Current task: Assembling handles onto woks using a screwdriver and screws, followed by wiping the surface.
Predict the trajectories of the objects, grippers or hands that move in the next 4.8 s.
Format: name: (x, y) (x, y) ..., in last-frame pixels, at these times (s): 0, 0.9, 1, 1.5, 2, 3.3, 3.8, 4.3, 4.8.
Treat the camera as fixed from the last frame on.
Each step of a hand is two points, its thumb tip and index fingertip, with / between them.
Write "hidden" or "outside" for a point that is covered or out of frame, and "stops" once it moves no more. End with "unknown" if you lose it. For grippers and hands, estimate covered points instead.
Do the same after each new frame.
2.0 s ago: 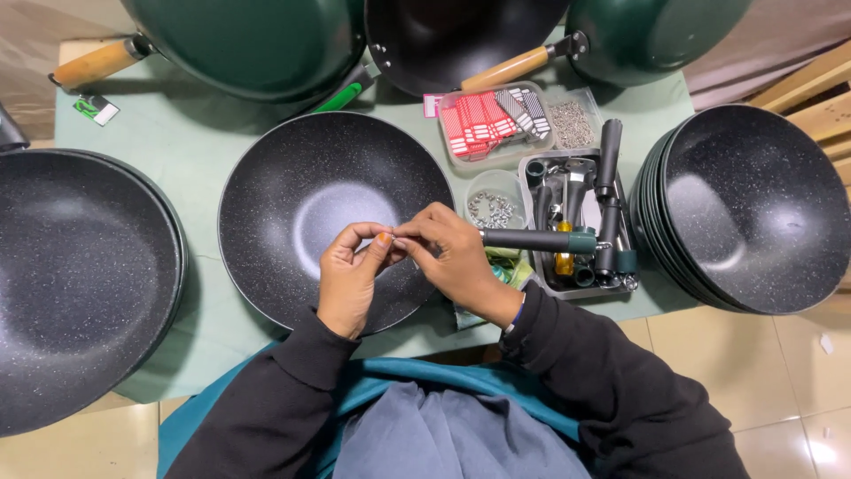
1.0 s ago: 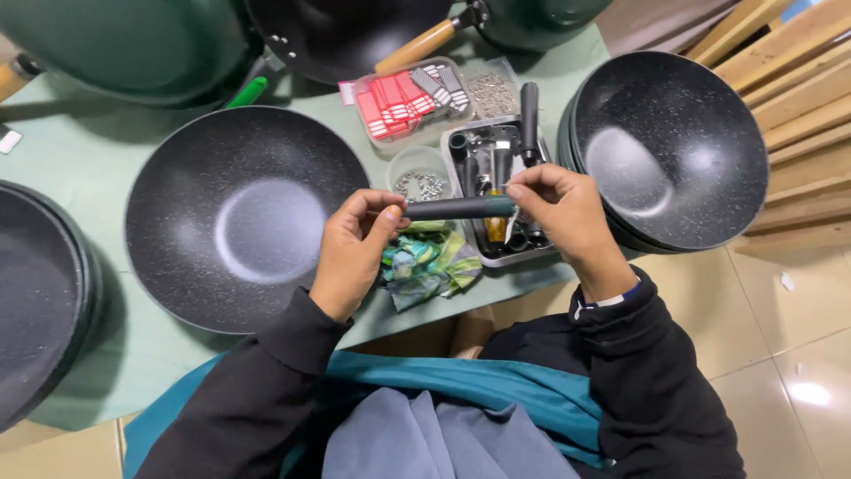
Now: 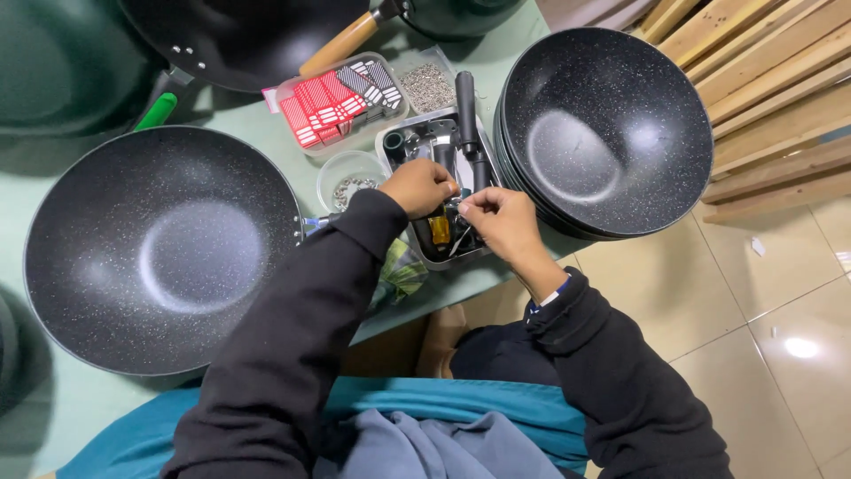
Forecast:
red and white hang tag: (460, 241) (452, 228) (451, 228) (452, 230) (450, 234) (450, 232) (447, 226) (462, 179) (457, 171)
left hand: (450, 185)/(451, 193) (445, 180)/(442, 187) (445, 179)/(442, 186) (440, 176)/(441, 182) (446, 181)/(448, 181) (442, 181)/(444, 181) (445, 179)/(449, 179) (454, 168)/(461, 166) (451, 149)/(461, 148)
right hand: (465, 212)/(465, 208) (455, 203)/(456, 201) (454, 202)/(455, 200) (452, 199)/(453, 197) (451, 198)/(453, 195) (451, 195)/(450, 192) (449, 195)/(448, 188) (466, 189)/(467, 180) (462, 176)/(464, 165)

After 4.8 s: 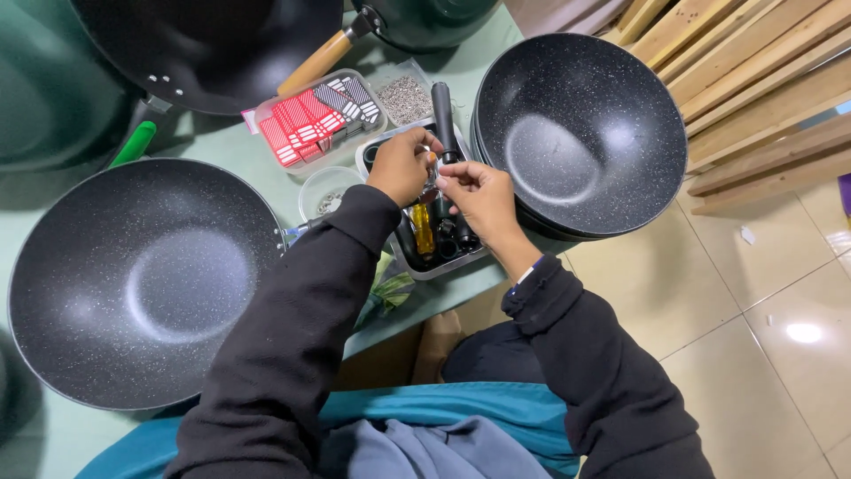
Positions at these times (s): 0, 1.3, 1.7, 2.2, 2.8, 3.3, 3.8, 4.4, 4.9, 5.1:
red and white hang tag: (436, 177) (428, 196) (428, 198) (430, 198) (432, 199) (430, 199) (429, 199) (430, 200) (433, 187) (434, 187)
left hand: (430, 155)/(439, 153) (430, 179)/(434, 173) (427, 173)/(432, 171) stops

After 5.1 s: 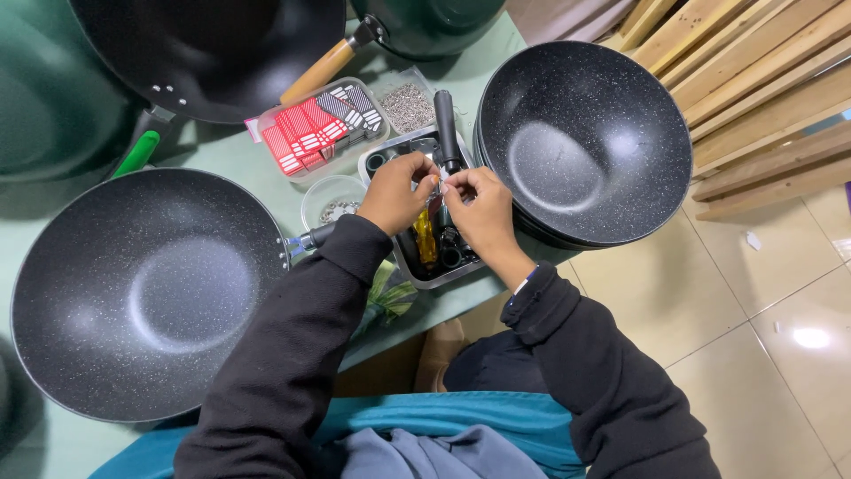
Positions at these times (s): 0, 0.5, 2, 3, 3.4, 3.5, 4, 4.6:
black speckled wok with green-tipped handle: (150, 294) (150, 294) (150, 294) (146, 298) (145, 299) (145, 299) (152, 297) (128, 301)
red and white hang tag: (437, 194) (438, 195) (444, 191) (449, 191) (442, 194) (443, 194) (456, 205) (435, 215)
left hand: (433, 178)/(435, 180) (434, 182)/(433, 184) (432, 182)/(432, 187) (433, 179)/(436, 182) (433, 179)/(433, 185) (432, 179)/(434, 185) (397, 207)/(395, 191) (248, 297)/(245, 275)
right hand: (444, 191)/(447, 188) (445, 191)/(448, 187) (445, 189)/(446, 189) (447, 190)/(446, 194) (448, 188)/(445, 187) (449, 186)/(446, 186) (452, 191)/(450, 187) (342, 254)/(334, 245)

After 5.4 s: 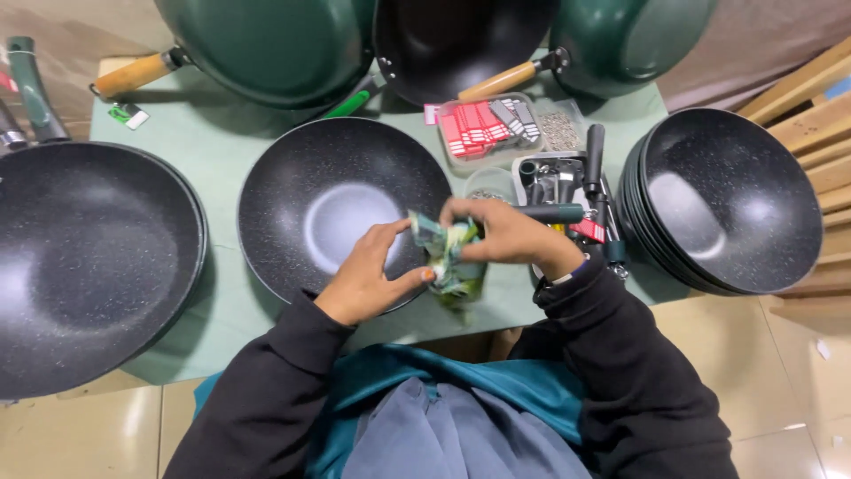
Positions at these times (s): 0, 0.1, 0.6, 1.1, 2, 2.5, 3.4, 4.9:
green patterned cloth: (449, 259) (424, 215) (362, 185) (401, 198) (422, 228) (324, 181) (374, 188) (312, 193)
left hand: (433, 268)/(409, 221) (435, 258)/(416, 213) (359, 224)/(348, 195) (394, 215)/(395, 185) (417, 251)/(417, 221) (344, 206)/(323, 177) (374, 214)/(369, 184) (340, 217)/(312, 191)
right hand: (458, 249)/(447, 232) (423, 225)/(425, 201) (463, 217)/(459, 197) (475, 229)/(469, 213) (468, 217)/(468, 206) stops

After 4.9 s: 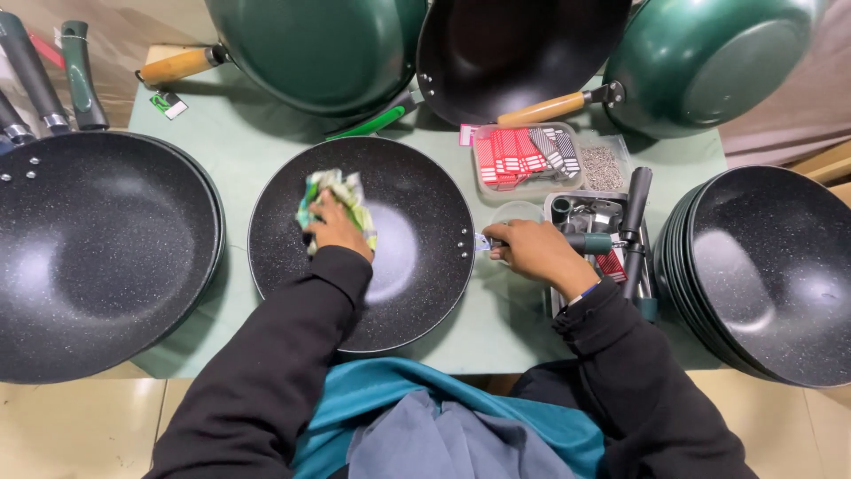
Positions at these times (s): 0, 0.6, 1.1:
green patterned cloth: (338, 205) (443, 262) (344, 191)
left hand: (362, 233)/(337, 203) (444, 262)/(438, 245) (354, 218)/(347, 194)

